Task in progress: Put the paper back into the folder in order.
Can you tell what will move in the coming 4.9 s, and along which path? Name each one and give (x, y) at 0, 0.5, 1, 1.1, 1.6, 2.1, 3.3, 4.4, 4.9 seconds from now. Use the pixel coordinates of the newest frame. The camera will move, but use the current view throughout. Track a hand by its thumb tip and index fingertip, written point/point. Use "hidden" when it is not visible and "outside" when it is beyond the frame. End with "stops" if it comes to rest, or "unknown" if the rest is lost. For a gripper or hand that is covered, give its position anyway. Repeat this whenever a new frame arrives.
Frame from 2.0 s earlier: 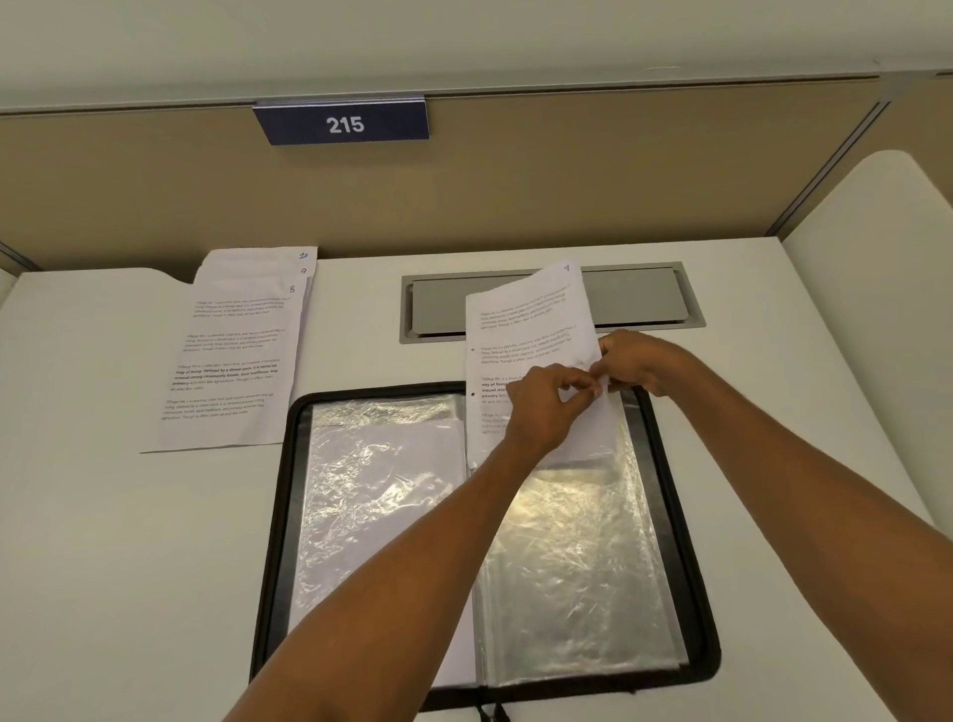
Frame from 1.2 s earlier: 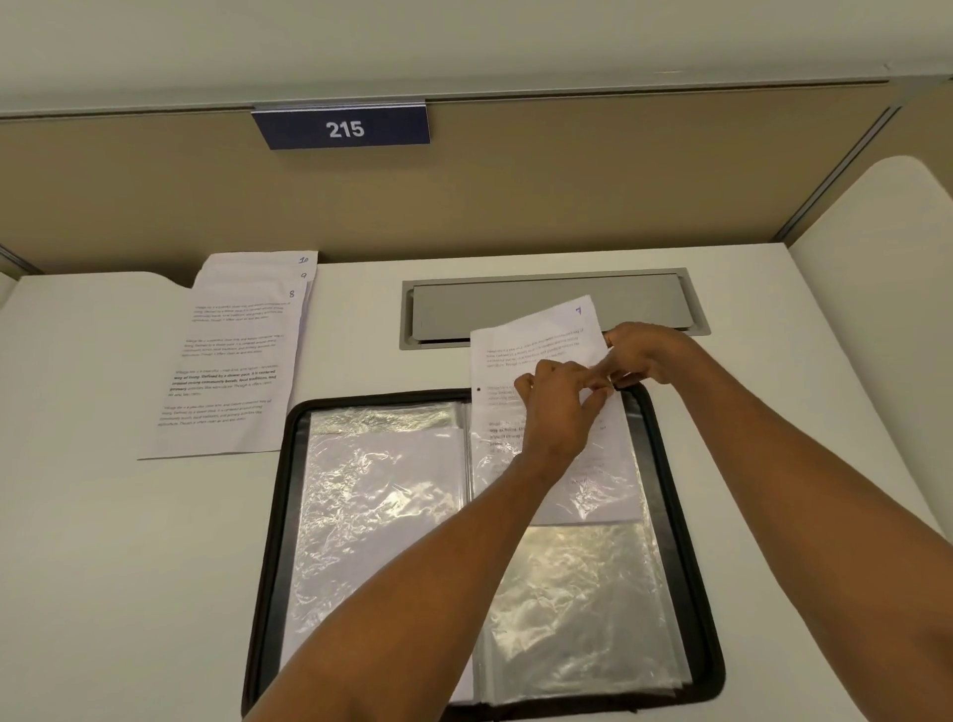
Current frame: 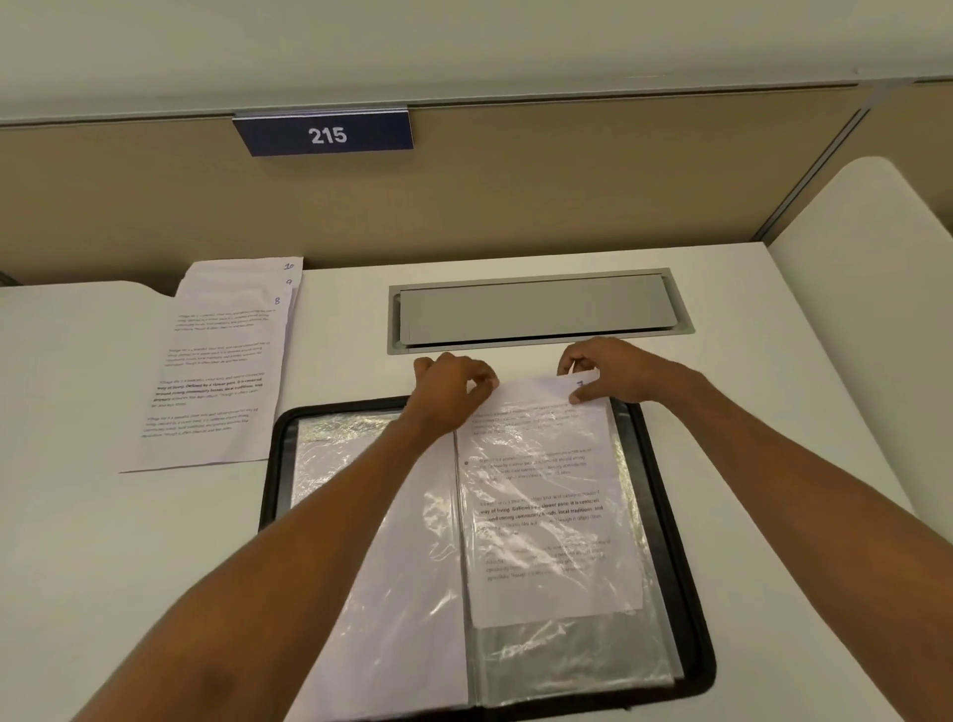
printed sheet numbered 7: (546, 494) (553, 526) (561, 551) (561, 552) (563, 547) (563, 547) (563, 547) (394, 579) (380, 572)
clear plastic sleeve: (558, 543) (561, 544) (562, 545) (561, 546) (571, 539) (571, 539) (553, 545) (393, 572) (384, 557)
left hand: (491, 375)/(493, 377) (496, 418)/(490, 413) (512, 430)/(513, 414) (519, 438)/(528, 408) (481, 454)/(491, 429) (488, 462)/(494, 426) (499, 593)/(496, 536) (326, 583)/(331, 610) (283, 589)/(280, 572)
right hand: (570, 405)/(565, 382) (575, 408)/(574, 400) (574, 418)/(591, 409) (580, 412)/(599, 405) (495, 516)/(499, 469) (566, 565)/(587, 515) (644, 626)/(650, 627) (426, 651)/(441, 598) (426, 573)/(434, 519)

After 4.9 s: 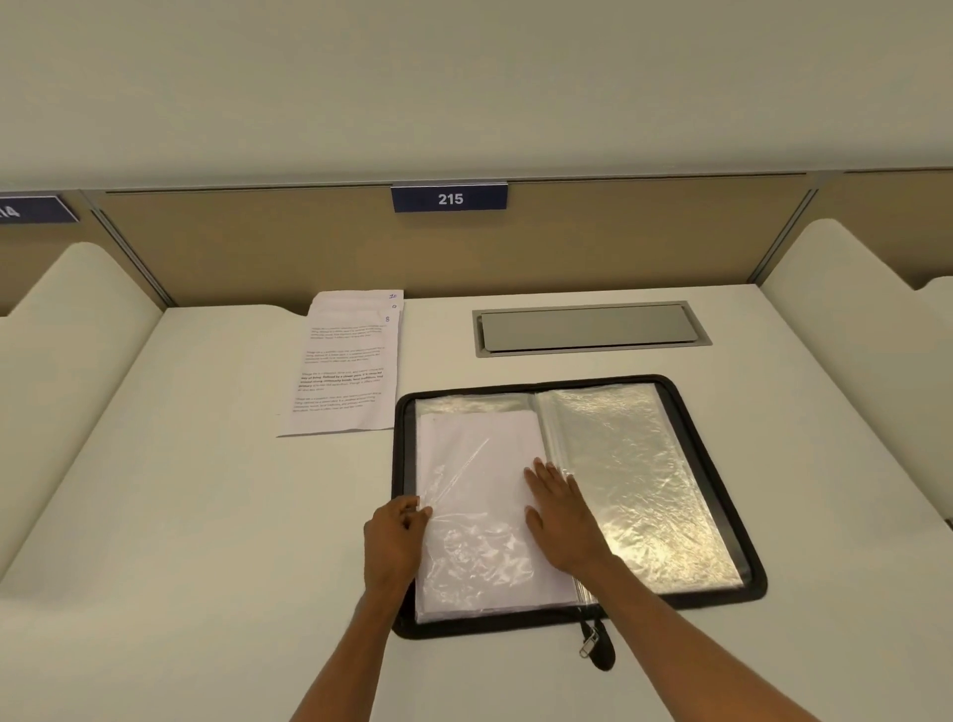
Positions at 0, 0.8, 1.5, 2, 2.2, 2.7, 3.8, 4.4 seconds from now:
printed sheet numbered 8: (344, 369) (344, 369) (344, 369) (340, 365) (336, 364) (343, 362) (531, 429) (628, 463)
clear plastic sleeve: (488, 502) (479, 519) stops
clear plastic sleeve: (637, 485) (637, 485) (637, 485) (637, 485) (637, 485) (637, 485) (637, 485) (641, 506)
left hand: (424, 508)/(416, 501) (437, 490)/(447, 466) (334, 434)/(332, 410) (342, 435)/(340, 415) (341, 434)/(339, 414) (325, 430)/(319, 404) (481, 416)/(482, 411) (548, 417)/(555, 408)
right hand: (530, 503)/(531, 466) (414, 580)/(434, 548) (382, 373)/(395, 362) (388, 367)/(391, 367) (385, 363)/(385, 365) (378, 373)/(378, 365) (574, 443)/(570, 428) (645, 454)/(640, 441)

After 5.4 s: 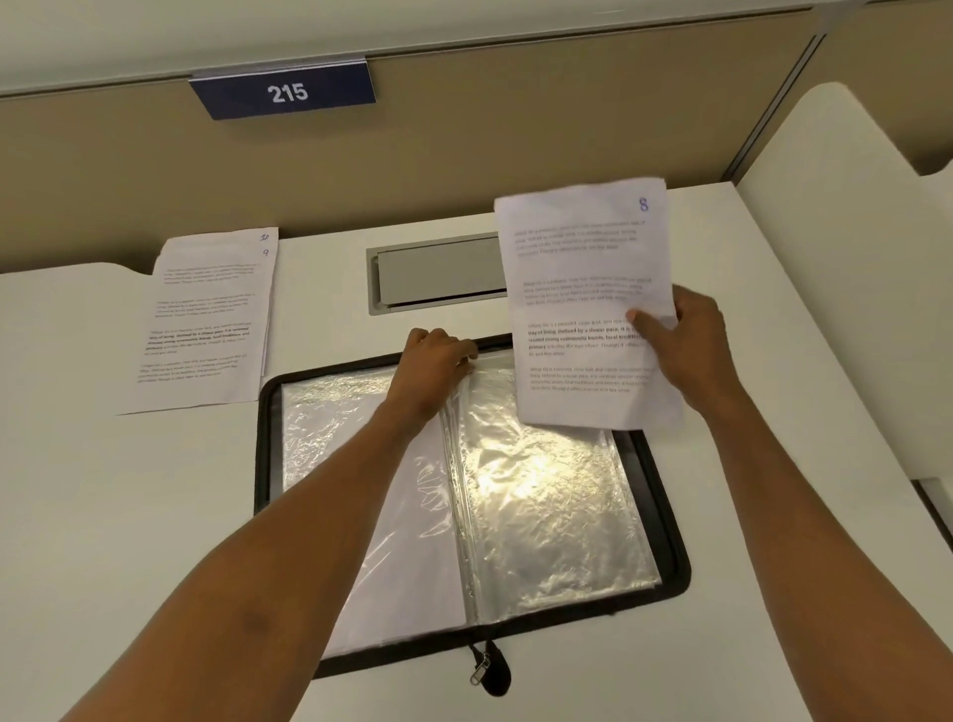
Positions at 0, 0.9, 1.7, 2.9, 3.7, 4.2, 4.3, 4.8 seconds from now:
printed sheet numbered 8: (590, 305) (452, 241) (465, 259) (479, 281) (490, 301) (484, 302) (484, 303) (502, 308)
left hand: (469, 363)/(470, 359) (468, 365)/(467, 358) (466, 357)/(467, 353) (466, 350)/(469, 352) (556, 361)/(559, 366) (566, 357)/(564, 352) (567, 355)/(564, 351) (555, 343)/(553, 347)
right hand: (629, 306)/(627, 288) (500, 218)/(488, 213) (496, 242)/(497, 235) (511, 267)/(513, 253) (520, 301)/(517, 287) (518, 302)/(510, 287) (519, 304)/(510, 290) (535, 325)/(530, 317)

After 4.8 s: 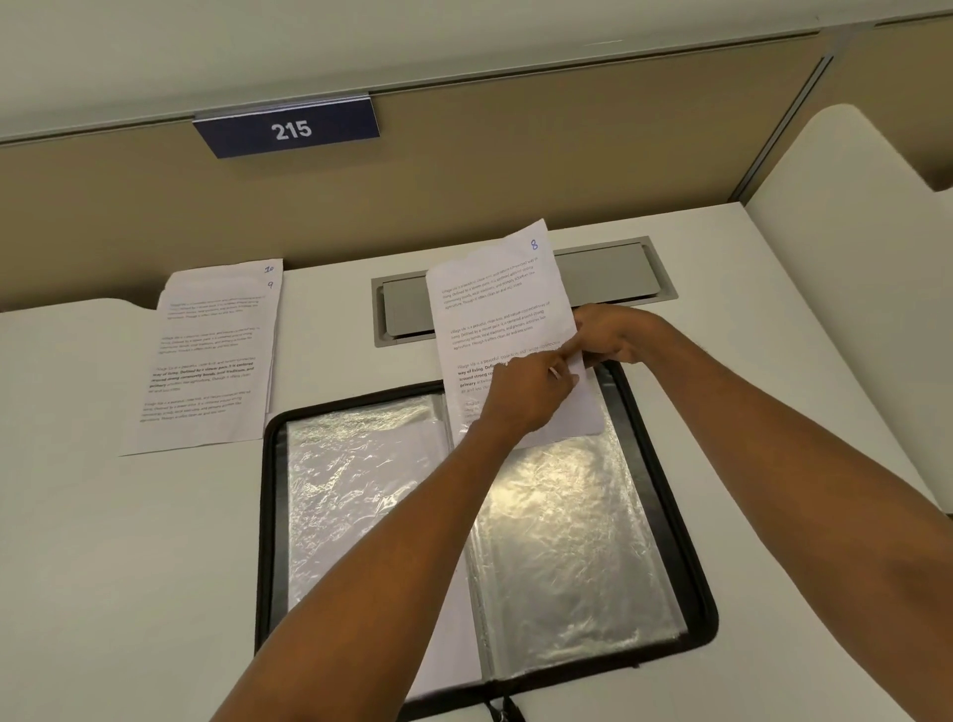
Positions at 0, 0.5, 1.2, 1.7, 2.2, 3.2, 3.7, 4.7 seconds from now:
printed sheet numbered 8: (511, 339) (513, 368) (518, 375) (524, 390) (526, 406) (531, 434) (538, 463) (551, 501)
left hand: (567, 376)/(565, 379) (576, 379)/(576, 372) (585, 375)/(583, 377) (583, 365)/(584, 361) (587, 368)/(580, 365) (578, 360)/(572, 353) (575, 364)/(568, 353) (490, 389)/(494, 381)
right hand: (546, 357)/(540, 347) (554, 361)/(549, 356) (555, 346)/(547, 333) (563, 353)/(543, 345) (553, 355)/(548, 348) (546, 349)/(543, 340) (553, 364)/(541, 353) (570, 379)/(566, 368)

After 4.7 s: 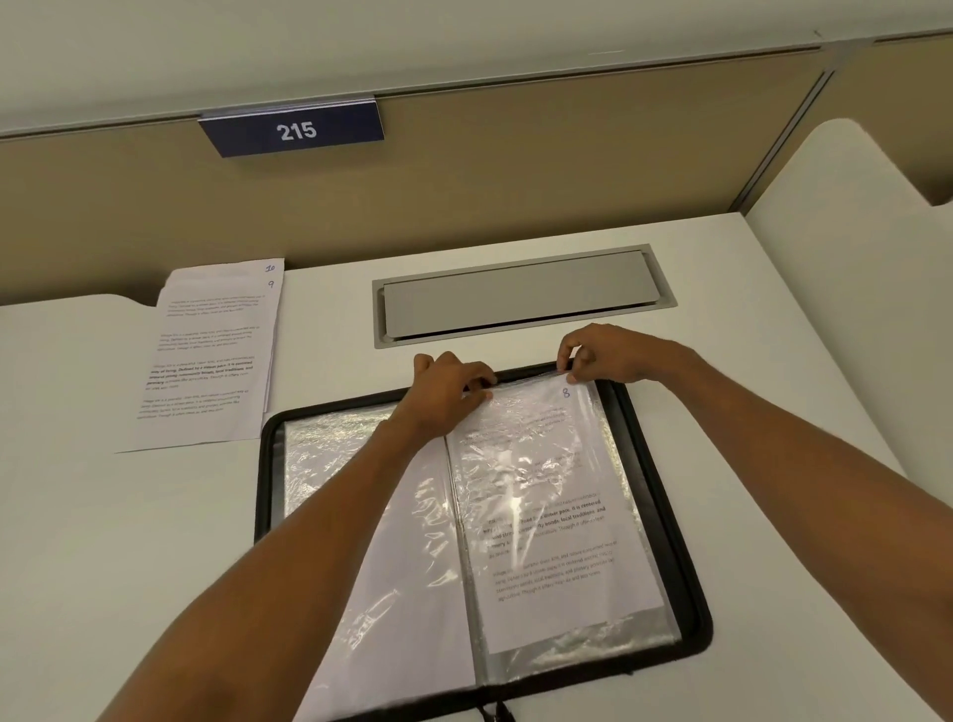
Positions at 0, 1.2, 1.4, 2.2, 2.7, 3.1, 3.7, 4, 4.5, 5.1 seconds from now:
printed sheet numbered 8: (548, 506) (561, 528) (561, 528) (561, 528) (561, 528) (545, 531) (428, 542) (382, 554) (384, 559) (377, 564)
clear plastic sleeve: (555, 524) (562, 521) (562, 521) (562, 521) (560, 529) (546, 543) (419, 553) (372, 559) stops
left hand: (489, 392)/(493, 385) (461, 434)/(474, 410) (467, 447)/(474, 414) (478, 451)/(475, 411) (479, 450)/(477, 410) (517, 469)/(513, 439) (398, 468)/(398, 455) (322, 490)/(319, 478) (292, 432)/(295, 430) (296, 424)/(300, 421)
right hand: (569, 384)/(565, 373) (501, 473)/(496, 440) (484, 526)/(491, 479) (634, 566)/(651, 541) (656, 587)/(657, 587) (642, 592)/(646, 588) (467, 633)/(472, 590) (401, 600)/(412, 537) (346, 644)/(351, 583) (342, 643)/(351, 581)

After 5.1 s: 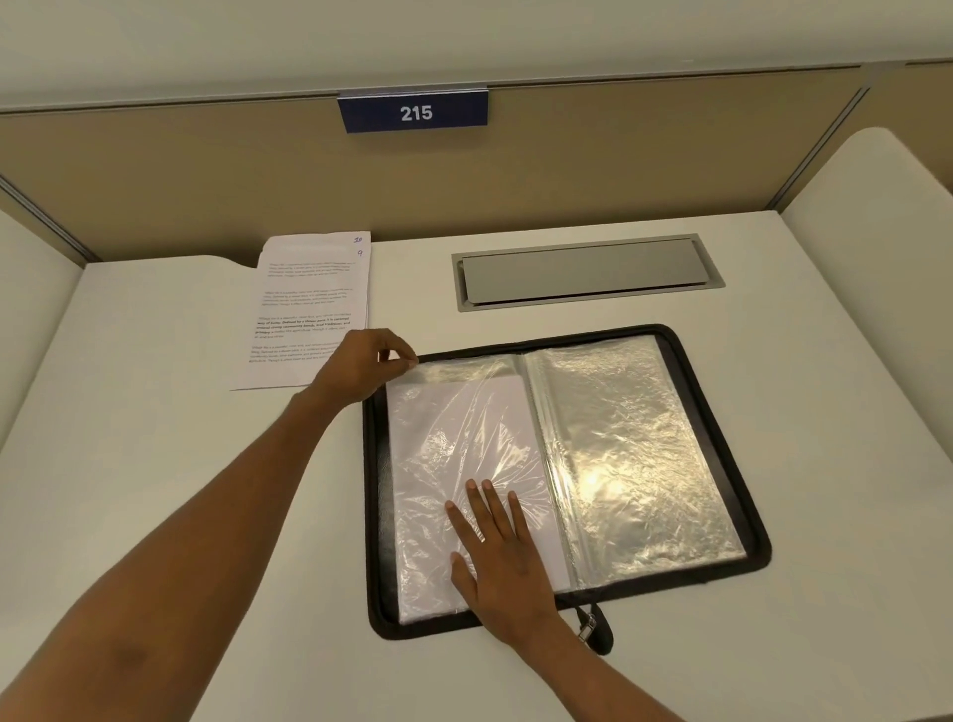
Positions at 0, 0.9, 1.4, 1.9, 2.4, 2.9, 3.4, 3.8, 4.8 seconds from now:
printed sheet numbered 9: (304, 314) (304, 314) (304, 314) (304, 314) (304, 314) (304, 314) (301, 312) (297, 312) (408, 346)
left hand: (410, 363)/(413, 361) (413, 371)/(400, 371) (427, 382)/(434, 377) (340, 399)/(346, 385) (300, 401)/(290, 371) (309, 396)/(300, 372) (308, 396)/(302, 372) (308, 396)/(302, 373) (311, 382)/(323, 369)
right hand: (456, 547)/(458, 499) (456, 548)/(457, 499) (455, 553)/(450, 503) (369, 586)/(355, 548) (345, 377)/(352, 356) (343, 320)/(360, 307) (357, 315)/(356, 322) (344, 314)/(347, 313) (476, 380)/(477, 365)

